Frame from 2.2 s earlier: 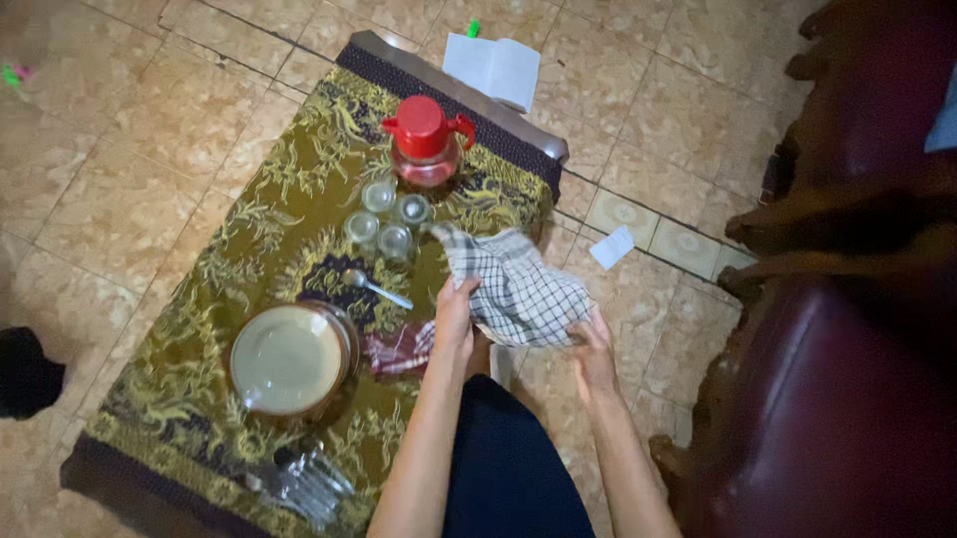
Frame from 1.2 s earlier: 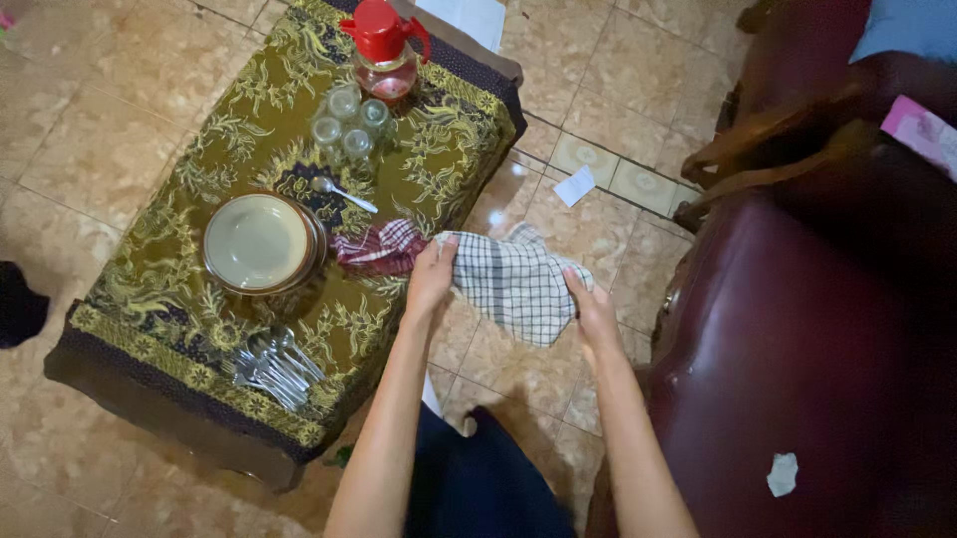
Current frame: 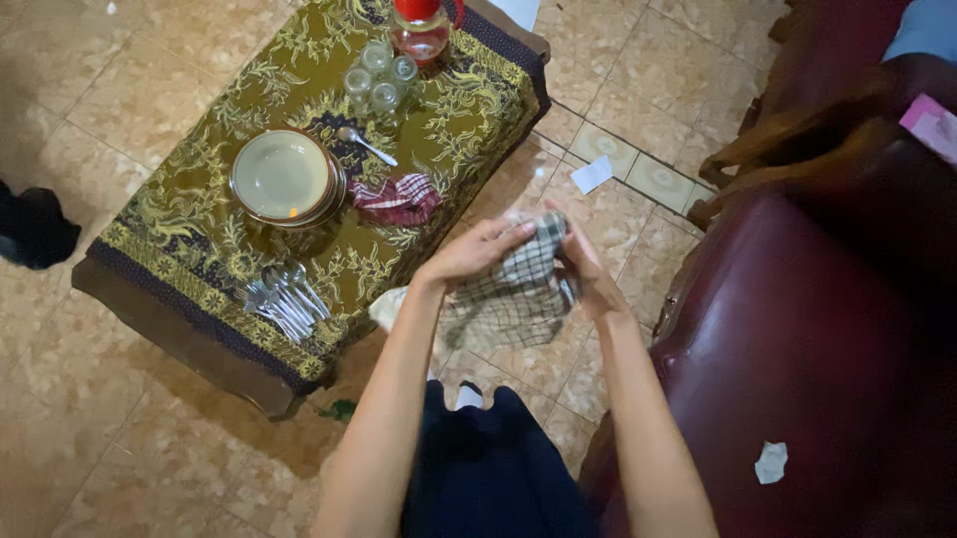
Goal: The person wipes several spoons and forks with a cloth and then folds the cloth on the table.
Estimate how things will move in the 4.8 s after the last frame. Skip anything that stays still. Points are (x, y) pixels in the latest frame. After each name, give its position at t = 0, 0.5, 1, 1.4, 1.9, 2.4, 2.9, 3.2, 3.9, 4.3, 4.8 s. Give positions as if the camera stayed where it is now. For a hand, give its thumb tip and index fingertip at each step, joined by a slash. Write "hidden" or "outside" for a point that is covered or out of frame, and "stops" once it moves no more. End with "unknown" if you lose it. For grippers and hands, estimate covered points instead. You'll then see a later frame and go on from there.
white checkered cloth: (511, 291) (478, 240) (398, 274) (317, 310) (225, 359) (177, 310) (154, 219) (210, 240) (253, 266) (240, 256) (252, 260)
left hand: (529, 230)/(541, 237) (409, 192)/(436, 185) (330, 240)/(331, 238) (258, 296)/(274, 281) (175, 359)/(186, 333) (110, 308)/(106, 293) (98, 233)/(96, 220) (165, 284)/(169, 272) (218, 320)/(223, 314) (203, 268)/(204, 269) (214, 262)/(214, 266)
right hand: (573, 240)/(553, 210) (575, 257)/(515, 243) (472, 254)/(459, 252) (368, 292)/(358, 273) (256, 343)/(256, 309) (222, 286)/(222, 274) (212, 210)/(209, 198) (260, 259)/(257, 250) (292, 301)/(297, 294) (284, 250)/(289, 253) (290, 251)/(294, 250)

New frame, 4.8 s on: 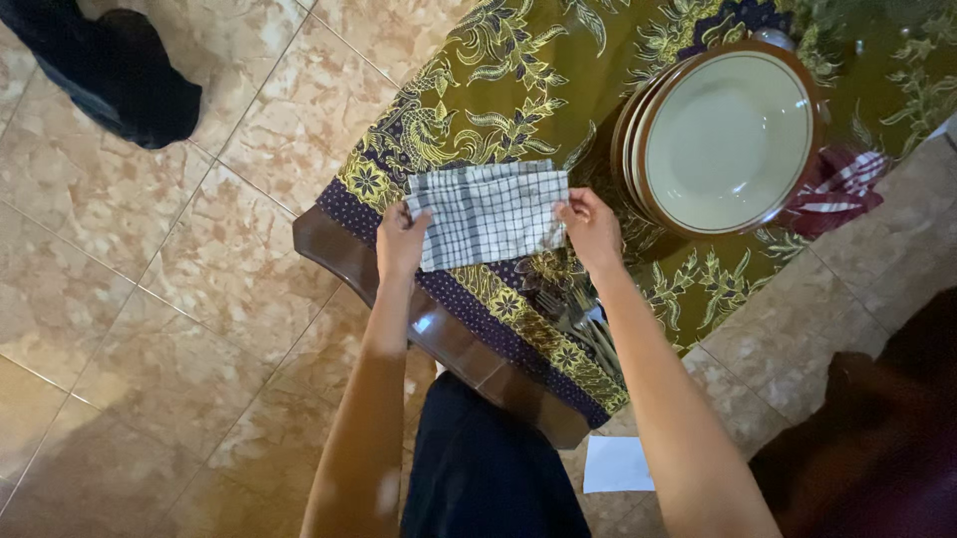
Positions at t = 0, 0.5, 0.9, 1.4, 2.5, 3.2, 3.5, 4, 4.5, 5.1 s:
white checkered cloth: (487, 215) (489, 215) (481, 225) (449, 273) (469, 208) (545, 56) (572, 46) (564, 64) (546, 43) (546, 43)
left hand: (426, 212)/(418, 213) (424, 222)/(409, 199) (458, 222)/(433, 202) (379, 240)/(451, 236) (455, 210)/(458, 194) (509, 107)/(510, 106) (532, 79)/(537, 87) (504, 95)/(497, 96) (478, 145)/(482, 134) (537, 286)/(550, 272)
right hand: (557, 212)/(556, 206) (545, 206)/(560, 202) (502, 238)/(511, 223) (469, 246)/(460, 232) (490, 220)/(499, 203) (543, 128)/(556, 106) (558, 121)/(561, 118) (552, 142)/(561, 141) (537, 185)/(534, 174) (578, 309)/(567, 285)

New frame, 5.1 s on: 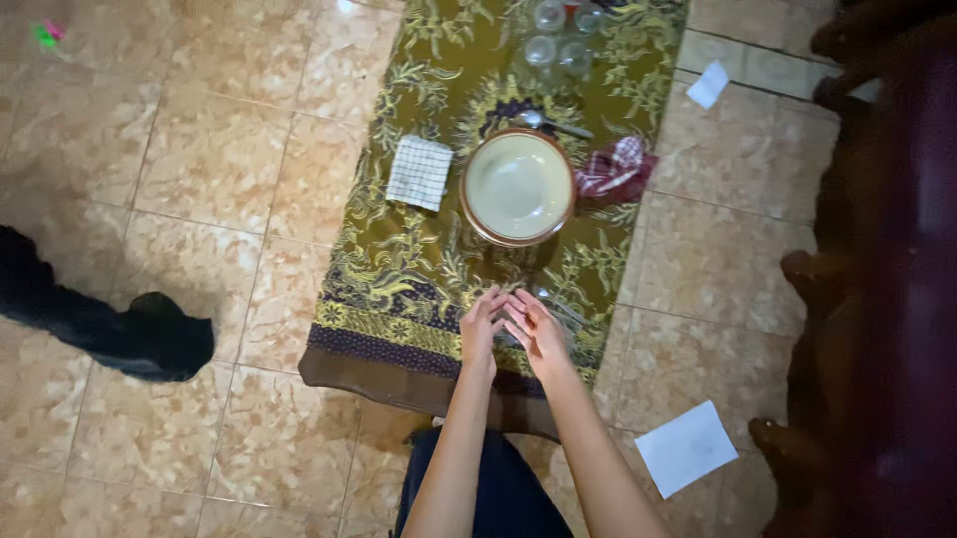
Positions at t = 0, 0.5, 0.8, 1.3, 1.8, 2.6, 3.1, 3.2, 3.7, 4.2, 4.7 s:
red checkered cloth: (615, 170) (615, 170) (615, 170) (615, 170) (621, 143) (642, 274) (592, 314) (594, 314) (599, 320) (582, 336) (590, 342)
metal spoon: hidden hidden hidden hidden hidden hidden hidden (539, 277) (535, 311) (528, 337) (551, 321)
left hand: (489, 300)/(497, 288) (559, 281)/(563, 270) (594, 247)/(590, 238) (606, 187)/(589, 186) (610, 179)/(600, 175) (551, 296)/(550, 286) (533, 334)/(520, 330) (536, 329)/(523, 325) (536, 320)/(533, 317) (524, 339)/(520, 335) (524, 340)/(513, 346)
right hand: (532, 303)/(518, 292) (602, 288)/(585, 277) (632, 248)/(616, 239) (629, 178)/(622, 149) (618, 187)/(611, 167) (620, 258)/(605, 241) (575, 295)/(571, 272) (571, 291)/(567, 266) (547, 310)/(546, 298) (534, 332)/(533, 321) (553, 311)/(556, 307)

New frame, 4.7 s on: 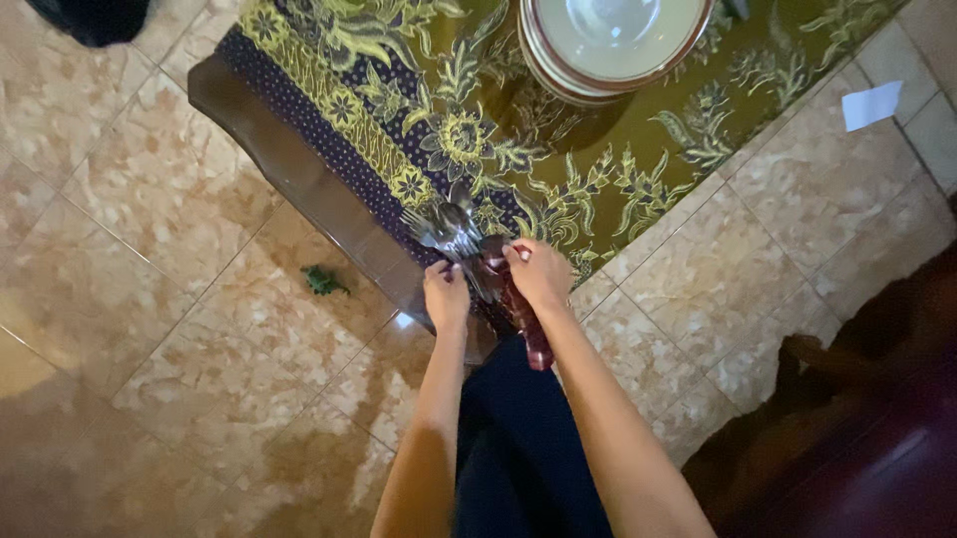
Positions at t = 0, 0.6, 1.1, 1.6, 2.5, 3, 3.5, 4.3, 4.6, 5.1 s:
red checkered cloth: (520, 306) (565, 392) (627, 467) (794, 348) (837, 301) (931, 283) outside (793, 279) (777, 250) (737, 324)
metal spoon: (493, 257) (592, 321) (600, 381) (694, 293) (766, 274) (950, 331) outside outside outside (956, 316)
left hand: (457, 263)/(443, 263) (577, 325)/(568, 299) (583, 372)/(587, 353) (681, 317)/(688, 302) (745, 308)/(704, 310) (890, 361)/(884, 310) outside outside/(828, 234) outside outside
right hand: (505, 250)/(511, 248) (591, 328)/(580, 326) outside/(714, 483) outside outside outside outside outside outside/(876, 232) outside/(864, 281)

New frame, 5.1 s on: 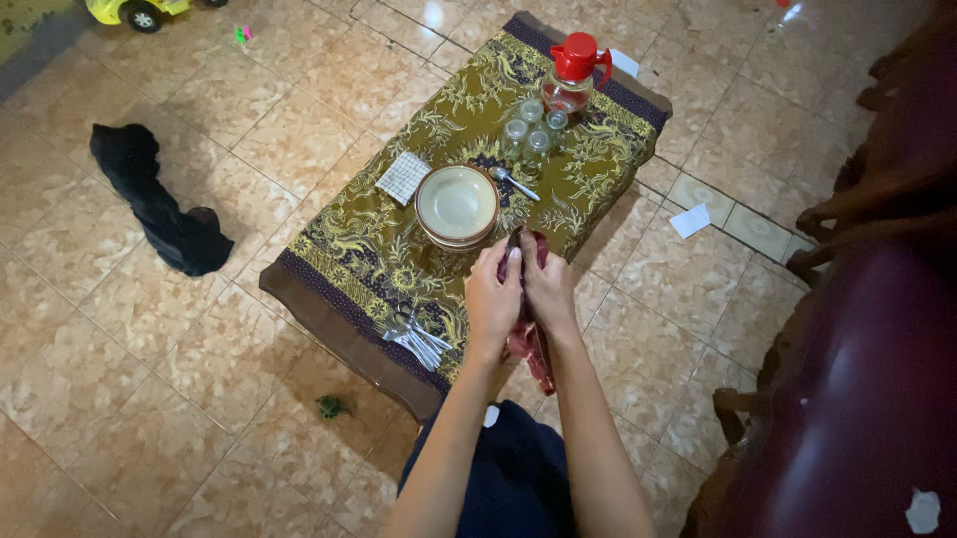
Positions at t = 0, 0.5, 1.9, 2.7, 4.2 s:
red checkered cloth: (526, 314) (511, 321) (527, 334) (486, 295) (590, 237)
metal spoon: (511, 251) (479, 246) (446, 248) (426, 234) (517, 196)
left hand: (516, 250)/(510, 236) (467, 232)/(470, 221) (412, 226)/(413, 215) (419, 229)/(438, 235) (540, 239)/(524, 243)
right hand: (525, 236)/(521, 262) (490, 270)/(484, 269) (501, 285)/(497, 300) (467, 277)/(474, 267) (532, 232)/(540, 226)

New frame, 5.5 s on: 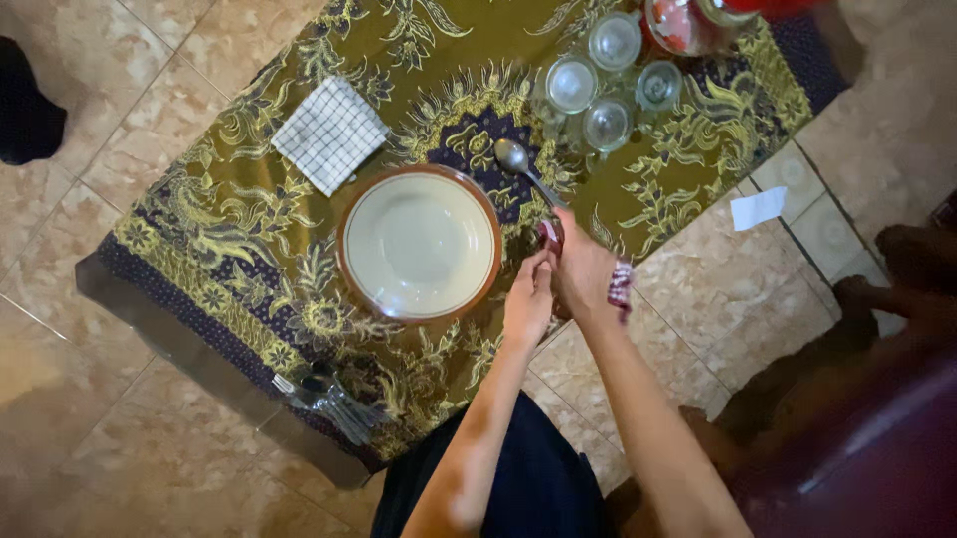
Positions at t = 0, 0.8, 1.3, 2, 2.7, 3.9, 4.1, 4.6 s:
red checkered cloth: (598, 273) (453, 403) (465, 396) outside outside outside outside outside
metal spoon: hidden (364, 345) (378, 341) (280, 435) outside outside outside outside
left hand: (545, 265)/(544, 254) (364, 377)/(372, 358) (374, 371)/(374, 351) (278, 465)/(300, 449) outside outside outside outside
right hand: (552, 247)/(560, 216) (380, 383)/(390, 366) (391, 358)/(404, 352) (296, 499)/(307, 472) outside outside outside outside

